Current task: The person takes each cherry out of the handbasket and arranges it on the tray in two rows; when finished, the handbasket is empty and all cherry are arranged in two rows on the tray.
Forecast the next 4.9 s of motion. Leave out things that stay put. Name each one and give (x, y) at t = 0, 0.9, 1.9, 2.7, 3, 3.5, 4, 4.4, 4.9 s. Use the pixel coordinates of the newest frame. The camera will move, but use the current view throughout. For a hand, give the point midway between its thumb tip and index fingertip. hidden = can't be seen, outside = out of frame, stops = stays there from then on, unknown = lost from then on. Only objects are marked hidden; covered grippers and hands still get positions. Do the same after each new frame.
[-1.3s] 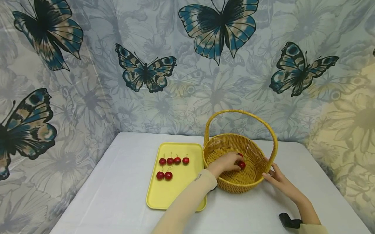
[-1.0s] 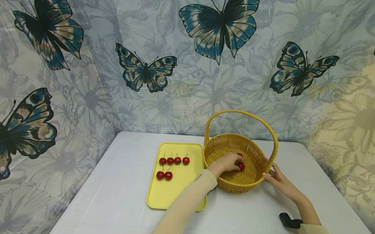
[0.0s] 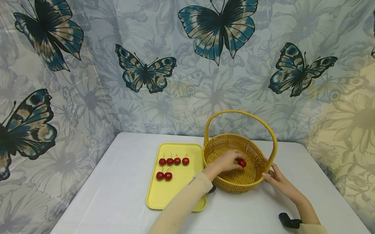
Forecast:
red cherry: (242, 163) (236, 162) (220, 167) (196, 168) (189, 169) (181, 173) (177, 174) stops
left hand: (250, 165) (244, 164) (228, 168) (203, 170) (196, 171) (188, 175) (184, 176) stops

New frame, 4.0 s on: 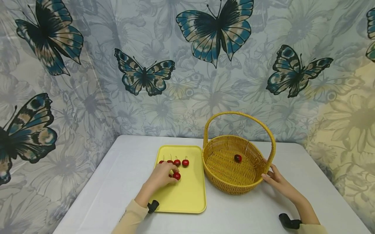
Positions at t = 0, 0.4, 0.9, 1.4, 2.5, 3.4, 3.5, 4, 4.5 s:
left hand: (183, 178) (183, 179) (183, 178) (192, 175) (226, 165) (245, 158) (248, 156) (248, 153) (248, 158)

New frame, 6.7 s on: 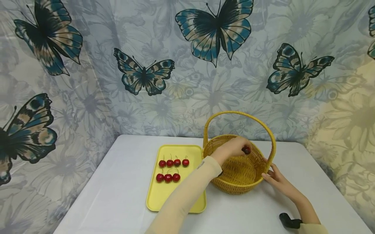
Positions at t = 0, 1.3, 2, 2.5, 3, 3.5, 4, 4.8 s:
dark red cherry: (246, 150) (240, 156) (227, 160) (216, 161) (201, 165) (189, 173) (184, 175) (184, 176)
left hand: (254, 154) (248, 157) (235, 162) (223, 163) (208, 167) (196, 174) (192, 178) (191, 179)

